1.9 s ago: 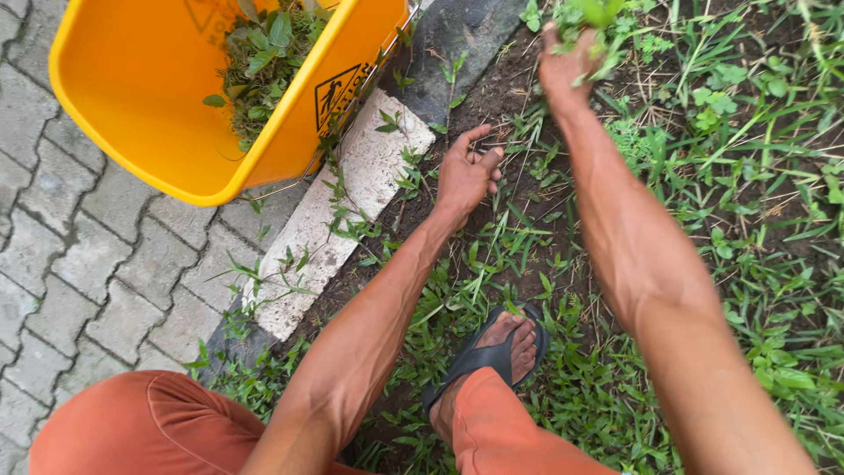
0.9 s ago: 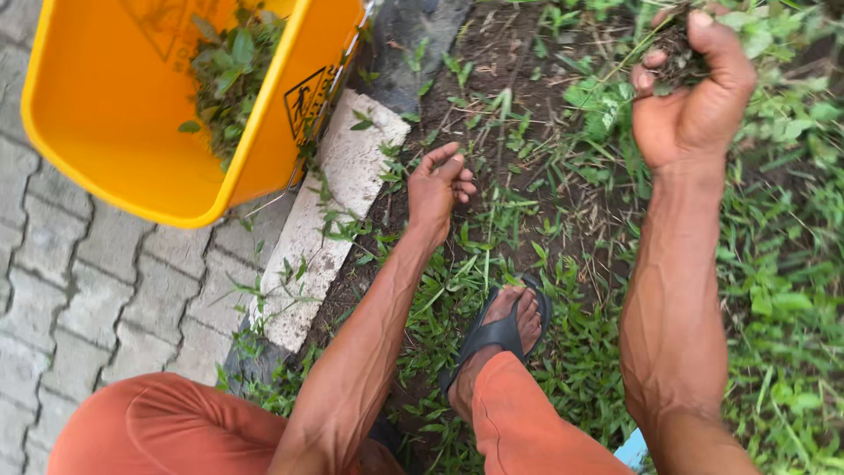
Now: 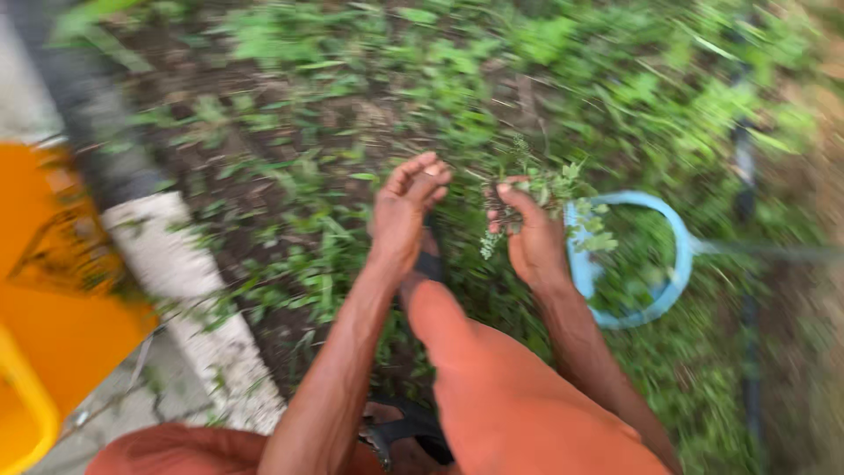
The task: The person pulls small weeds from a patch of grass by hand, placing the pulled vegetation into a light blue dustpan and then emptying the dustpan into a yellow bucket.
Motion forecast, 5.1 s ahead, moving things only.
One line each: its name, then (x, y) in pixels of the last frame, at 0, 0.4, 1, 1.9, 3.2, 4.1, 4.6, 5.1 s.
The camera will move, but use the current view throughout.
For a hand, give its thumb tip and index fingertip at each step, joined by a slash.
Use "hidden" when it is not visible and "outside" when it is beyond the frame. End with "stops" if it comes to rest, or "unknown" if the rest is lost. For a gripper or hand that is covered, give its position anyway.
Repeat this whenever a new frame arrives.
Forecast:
light blue long-handled dustpan: (630, 260) (630, 260) (707, 327) (373, 121) (216, 199) (199, 211) (225, 177) (225, 177)
leafy weed clump with soil-covered roots: (541, 205) (713, 299) hidden hidden hidden hidden hidden hidden
left hand: (440, 172)/(439, 156) (767, 302)/(745, 259) (621, 276)/(621, 239) (271, 166)/(224, 139) (234, 256)/(159, 267) (216, 264)/(146, 291) (238, 214)/(231, 228) (375, 150)/(370, 118)
right hand: (511, 189)/(515, 181) (715, 313)/(730, 303) (742, 393)/(743, 385) (428, 89)/(394, 55) (249, 142)/(223, 87) (250, 159)/(226, 106) (385, 125)/(381, 105) (394, 135)/(387, 119)

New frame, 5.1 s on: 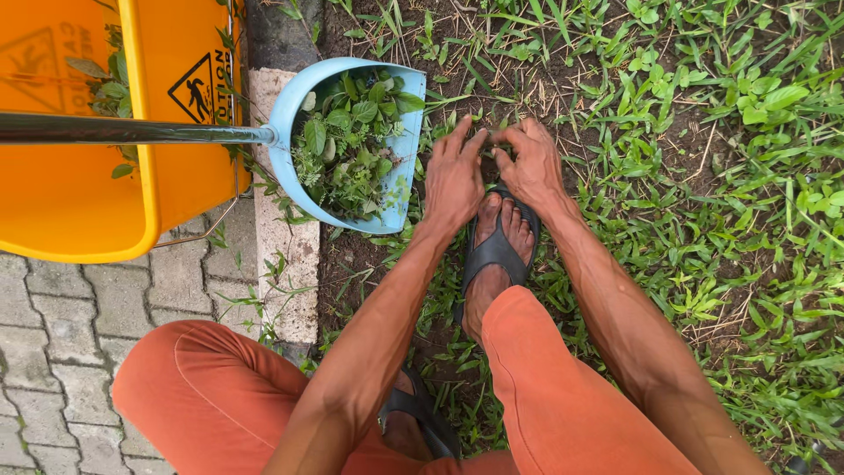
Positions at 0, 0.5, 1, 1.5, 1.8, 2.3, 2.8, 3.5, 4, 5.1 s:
bunch of fern-like weeds and grass blades: (485, 1) (485, 1) (485, 1) (485, 1) (485, 1) (485, 1) (485, 1) outside (495, 24) (555, 27)
left hand: (473, 163)/(481, 131) (488, 133)/(496, 77) (506, 161)/(519, 122) (492, 129)/(502, 88) (487, 119)/(471, 76) (486, 104)/(473, 62) (487, 60)/outside (460, 88)/(454, 51) (527, 124)/(542, 79) (577, 103)/(589, 45)
right hand: (496, 154)/(496, 136) (542, 86)/(541, 74) (501, 71)/(515, 55) (522, 58)/(527, 52) (502, 62)/(503, 45) (518, 38)/(521, 33) (545, 44)/(540, 31) (491, 17)/(491, 14) outside outside

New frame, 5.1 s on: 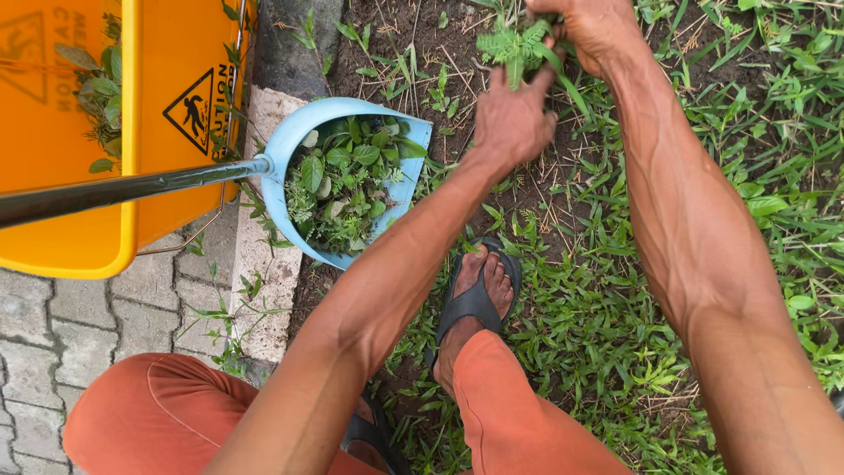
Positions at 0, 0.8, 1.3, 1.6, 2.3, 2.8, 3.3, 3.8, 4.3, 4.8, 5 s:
bunch of fern-like weeds and grass blades: (517, 47) (525, 24) (519, 23) (544, 12) (497, 5) (478, 63) (570, 11) (406, 131) hidden hidden hidden
left hand: (545, 118)/(551, 63) (522, 144)/(532, 85) (532, 159)/(545, 111) (525, 125)/(521, 82) (547, 163)/(549, 113) (539, 173)/(535, 137) (513, 165)/(516, 134) (383, 170)/(368, 146) (336, 191)/(329, 141) (337, 194)/(311, 146) (333, 195)/(310, 148)
right hand: (530, 0)/(534, 3) (519, 5)/(514, 6) (501, 31)/(506, 25) (521, 30)/(519, 18) (511, 25)/(511, 13) (494, 83)/(493, 53) (543, 31)/(549, 21) (440, 153)/(448, 106) (366, 190)/(369, 151) (345, 209)/(346, 171) (350, 221)/(346, 183)

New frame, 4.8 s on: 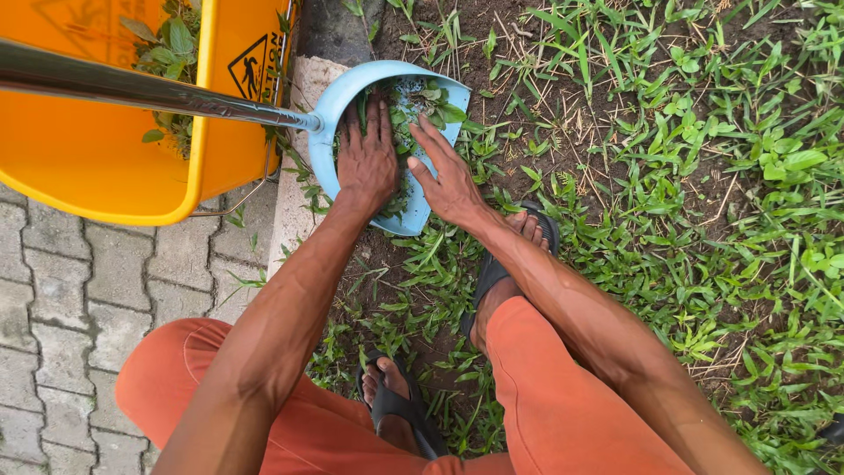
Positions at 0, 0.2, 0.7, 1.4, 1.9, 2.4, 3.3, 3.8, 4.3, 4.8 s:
handful of small weeds with thin roots: hidden hidden hidden hidden hidden hidden hidden hidden (612, 105) (655, 121)
left hand: (398, 153)/(379, 102) (396, 153)/(379, 102) (409, 145)/(403, 115) (431, 154)/(419, 162) (509, 216)/(513, 200) (483, 302)/(498, 292) (484, 298)/(488, 289) (569, 179)/(608, 141) (554, 193)/(578, 171) (557, 186)/(575, 168)
right hand: (411, 161)/(413, 125) (414, 174)/(413, 136) (431, 143)/(428, 126) (612, 64)/(616, 48) (518, 142)/(515, 115) (534, 217)/(525, 208) (618, 184)/(616, 170) (603, 171)/(597, 157) (623, 116)/(636, 108) (653, 122)/(658, 112)

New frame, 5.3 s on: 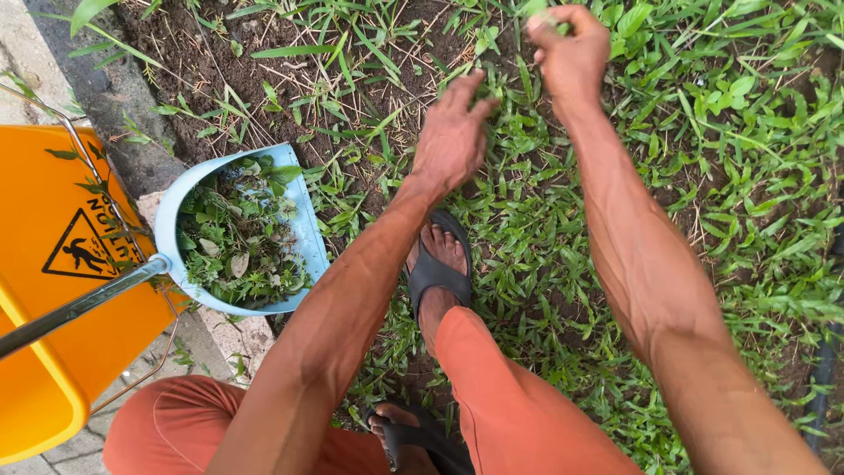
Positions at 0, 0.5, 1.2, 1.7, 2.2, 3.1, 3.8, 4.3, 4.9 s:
handful of small weeds with thin roots: (541, 16) (487, 50) (512, 46) (498, 57) (441, 41) (397, 27) (545, 64) (550, 43) (561, 44)
left hand: (472, 135)/(491, 102) (473, 155)/(480, 104) (450, 148)/(453, 107) (437, 134)/(433, 78) (359, 67)/(345, 17) (336, 78)/(350, 30) (410, 110)/(419, 96) (520, 238)/(531, 183) (428, 135)/(425, 78)
right hand: (535, 32)/(543, 21) (484, 67)/(494, 44) (509, 48)/(508, 34) (489, 55)/(507, 12) (429, 47)/(427, 33) (389, 23)/(404, 25) (542, 46)/(546, 37) (538, 42)/(563, 35) (549, 30)/(554, 21)

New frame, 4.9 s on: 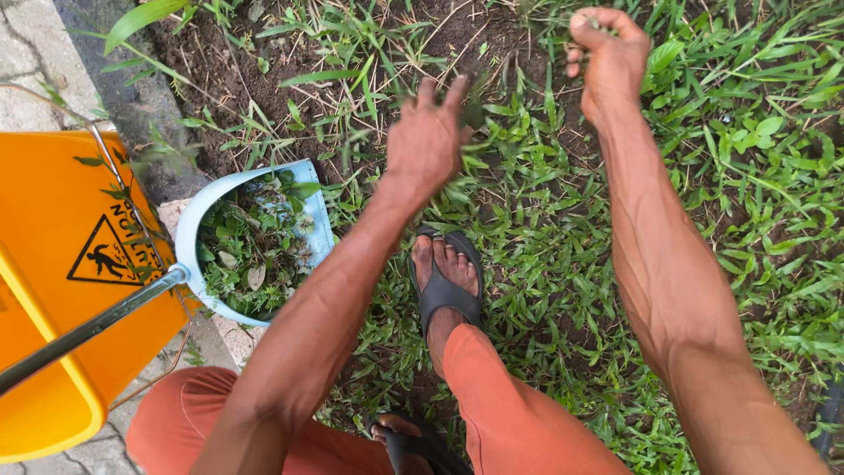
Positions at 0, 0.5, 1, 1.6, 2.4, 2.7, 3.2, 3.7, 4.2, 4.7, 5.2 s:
handful of small weeds with thin roots: (588, 37) (556, 46) (399, 54) (370, 50) (360, 42) (381, 22) (356, 42) (379, 25) (396, 50) (450, 38) (478, 1)
long thin weed sprig: hidden (438, 214) (388, 232) (380, 307) (347, 317) (338, 285) (350, 294) (362, 303) (375, 312) (341, 299) (334, 271)
left hand: (464, 132)/(459, 79) (475, 120)/(483, 72) (386, 133)/(378, 95) (406, 154)/(373, 149) (330, 149)/(258, 153) (339, 143)/(300, 123) (401, 136)/(400, 111) (400, 151)/(404, 137) (424, 151)/(433, 138) (382, 138)/(385, 120) (374, 138)/(351, 101)
right hand: (575, 26)/(580, 16) (550, 15)/(551, 10) (386, 46)/(382, 38) (352, 60)/(348, 55) (352, 65)/(349, 40) (353, 33)/(357, 21) (344, 56)/(349, 33) (366, 2)/(365, 2) (395, 82)/(387, 64) (414, 58)/(428, 53) outside

